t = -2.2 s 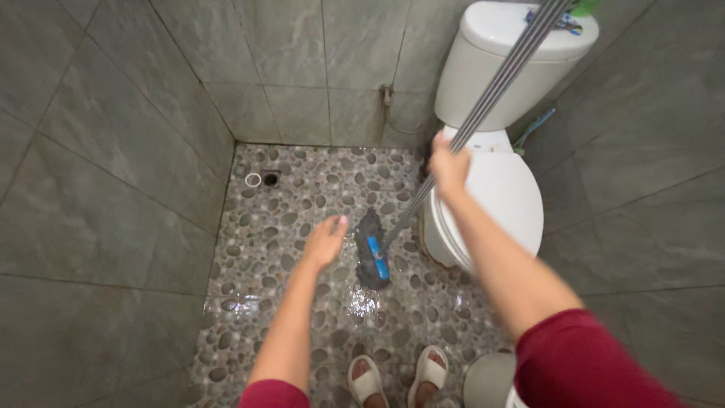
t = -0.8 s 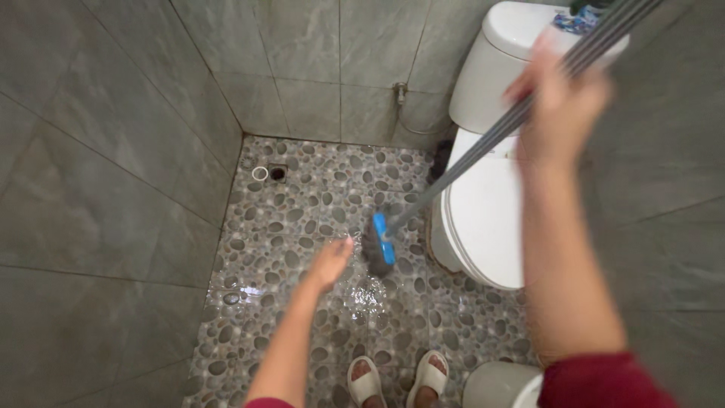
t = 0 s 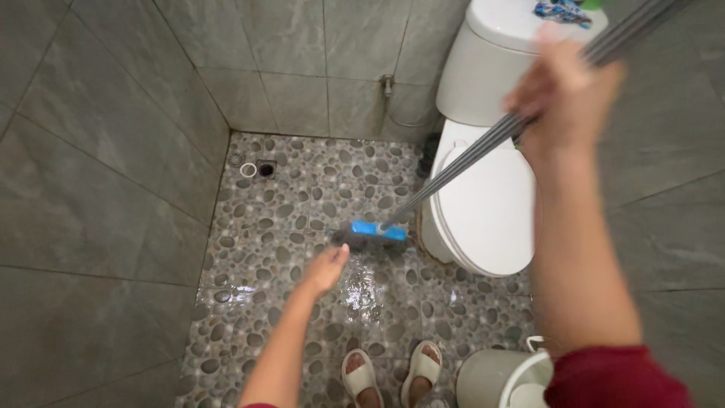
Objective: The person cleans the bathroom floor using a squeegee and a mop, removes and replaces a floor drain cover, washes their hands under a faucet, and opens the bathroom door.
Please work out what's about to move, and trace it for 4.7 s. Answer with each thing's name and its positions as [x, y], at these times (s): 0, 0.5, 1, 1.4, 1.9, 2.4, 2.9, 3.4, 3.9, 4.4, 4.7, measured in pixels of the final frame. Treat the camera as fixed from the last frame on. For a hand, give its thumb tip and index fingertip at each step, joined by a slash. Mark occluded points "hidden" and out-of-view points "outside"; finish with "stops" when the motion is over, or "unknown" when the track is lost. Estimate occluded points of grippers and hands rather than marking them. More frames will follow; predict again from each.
mop with striped metal handle and blue head: [476, 151] [452, 153] [453, 176] [458, 116] [447, 150] [461, 181] [520, 159] [717, 219] [718, 199] outside outside
left hand: [344, 249]/[338, 250] [327, 257]/[323, 258] [342, 226]/[331, 221] [347, 202]/[339, 198] [353, 217]/[342, 214] [360, 229]/[351, 226] [450, 211]/[438, 181] [656, 247]/[641, 232] outside outside outside
right hand: [548, 37]/[552, 78] [550, 0]/[542, 45] [428, 157]/[428, 175] outside/[518, 21] [429, 141]/[427, 149] [441, 155]/[443, 165] [529, 106]/[550, 124] outside outside outside outside

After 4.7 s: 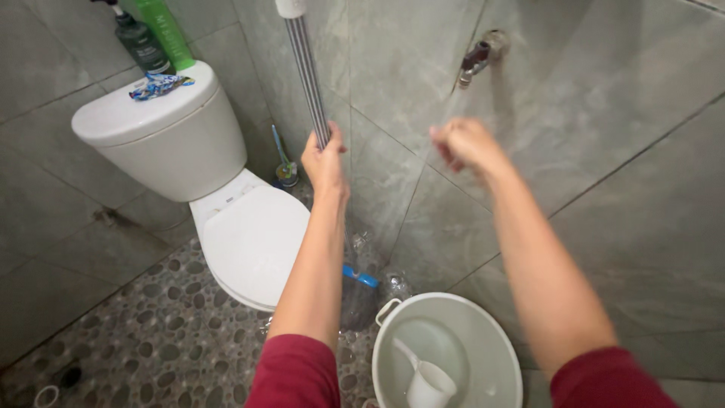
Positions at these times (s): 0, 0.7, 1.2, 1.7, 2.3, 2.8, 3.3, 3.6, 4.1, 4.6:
mop with striped metal handle and blue head: [327, 153] [381, 176] [443, 190] [485, 190] [471, 191] [461, 192] [461, 198] [452, 196] [446, 211] [453, 218]
left hand: [339, 123]/[339, 125] [391, 162]/[388, 170] [392, 200]/[388, 186] [342, 226]/[331, 212] [363, 233]/[350, 223] [386, 211]/[383, 209] [394, 205]/[398, 209] [390, 210]/[395, 215] [391, 209]/[397, 216] [377, 218]/[382, 221]
right hand: [437, 129]/[442, 143] [418, 169]/[415, 169] [435, 177]/[435, 176] [570, 93]/[566, 104] [481, 154]/[481, 162] [448, 184]/[446, 192] [443, 187]/[443, 197] [473, 163]/[470, 171] [506, 154]/[489, 170] [497, 180]/[496, 198]

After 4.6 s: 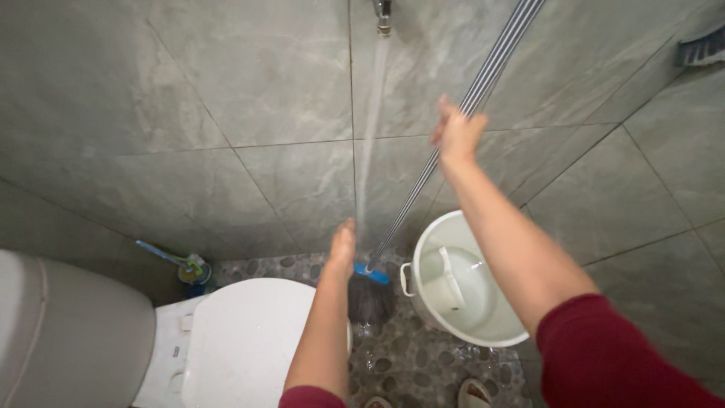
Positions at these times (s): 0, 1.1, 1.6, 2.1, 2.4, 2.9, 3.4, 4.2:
mop with striped metal handle and blue head: [436, 159] [466, 166] [445, 167] [467, 151] [466, 158] [445, 174] [446, 172] [412, 170]
left hand: [350, 222]/[350, 222] [354, 202]/[363, 215] [352, 201]/[355, 207] [342, 200]/[356, 211] [343, 203]/[351, 219] [346, 211]/[354, 225] [345, 215]/[356, 223] [355, 194]/[364, 201]
right hand: [445, 98]/[457, 113] [483, 115]/[478, 130] [434, 136]/[442, 148] [543, 31]/[546, 58] [523, 62]/[523, 84] [431, 151]/[437, 168] [432, 153]/[439, 164] [397, 147]/[401, 150]

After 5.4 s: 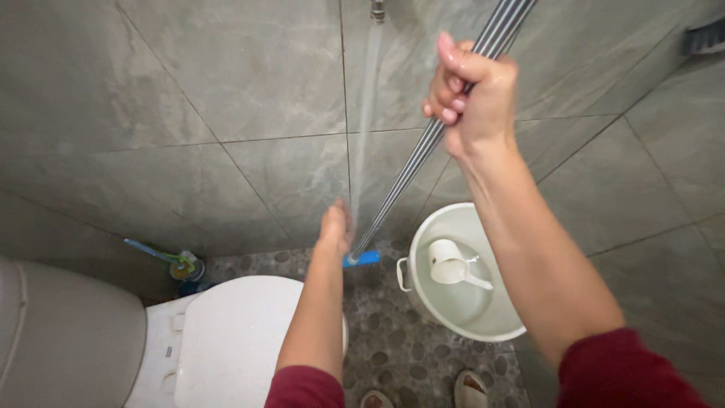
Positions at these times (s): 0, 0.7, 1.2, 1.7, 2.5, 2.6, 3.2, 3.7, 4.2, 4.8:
mop with striped metal handle and blue head: [425, 145] [412, 150] [376, 167] [378, 157] [397, 135] [411, 128] [451, 133] [467, 92] [424, 125] [395, 122]
left hand: [338, 203]/[348, 206] [340, 210]/[347, 212] [346, 207]/[355, 212] [346, 187]/[357, 190] [334, 196]/[344, 202] [333, 191]/[343, 200] [344, 211]/[349, 214] [344, 205]/[358, 211] [347, 191]/[360, 197] [353, 172]/[358, 175]
right hand: [446, 42]/[466, 87] [431, 69]/[443, 106] [356, 162]/[365, 163] [361, 154]/[359, 145] [420, 79]/[420, 77] [451, 57]/[452, 60] [434, 128]/[446, 135] [447, 44]/[475, 66] [407, 116]/[411, 125] [377, 132]/[374, 124]

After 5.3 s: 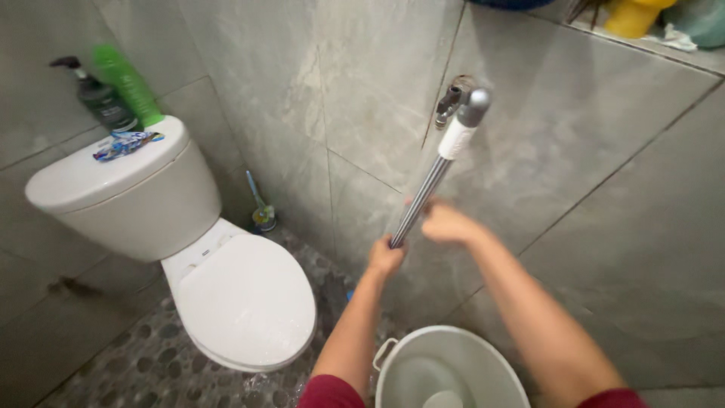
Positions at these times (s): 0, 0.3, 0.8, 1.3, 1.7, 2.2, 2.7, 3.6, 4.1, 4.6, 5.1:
mop with striped metal handle and blue head: [402, 232] [373, 244] [385, 276] [386, 302] [364, 309] [319, 285] [224, 327] outside outside outside outside
metal faucet with dark handle: [450, 100] [446, 91] [447, 97] [449, 101] [444, 110] [452, 122] [452, 122] hidden hidden hidden hidden
left hand: [405, 246]/[401, 244] [383, 247]/[372, 254] [389, 291]/[392, 282] [396, 317]/[401, 314] [382, 307]/[375, 312] [337, 284]/[337, 296] [253, 321]/[250, 303] outside/[155, 399] outside outside outside
right hand: [428, 223]/[409, 201] [430, 103]/[451, 107] [425, 97]/[452, 104] [426, 103]/[455, 107] [451, 111]/[453, 110] [350, 337]/[334, 331] [219, 362]/[219, 355] [166, 404]/[222, 325] [271, 361]/[297, 353] [199, 352]/[225, 349] [93, 358]/[128, 355]

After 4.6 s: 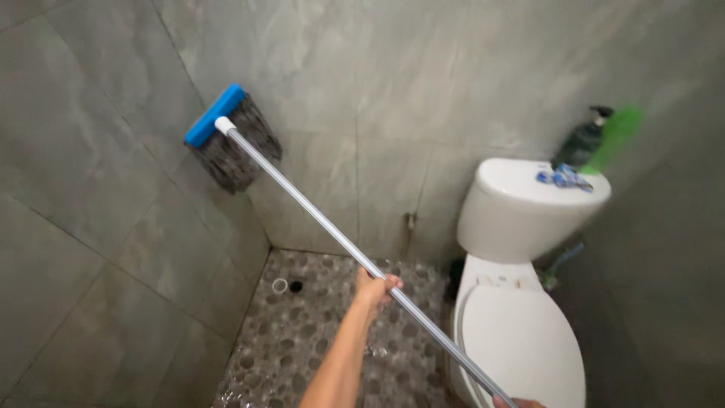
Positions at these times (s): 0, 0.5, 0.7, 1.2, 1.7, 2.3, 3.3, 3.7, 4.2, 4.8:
mop with striped metal handle and blue head: [346, 244] [290, 168] [269, 123] [259, 109] [219, 104] [246, 87] [254, 90] [250, 92] [264, 100] [257, 79]
left hand: [393, 278]/[380, 268] [342, 208]/[328, 204] [323, 173]/[307, 167] [303, 144]/[293, 147] [261, 157]/[248, 154] [288, 165]/[281, 162] [280, 149]/[283, 155] [278, 153]/[279, 160] [287, 153]/[282, 157] [274, 147]/[266, 138]
right hand: [484, 381]/[492, 396] [425, 303]/[434, 318] [396, 271]/[405, 283] [359, 235]/[371, 247] [214, 104]/[214, 91] [246, 102]/[250, 92] [257, 122]/[262, 110] [256, 128]/[260, 120] [271, 132]/[281, 125] [284, 140]/[290, 131]

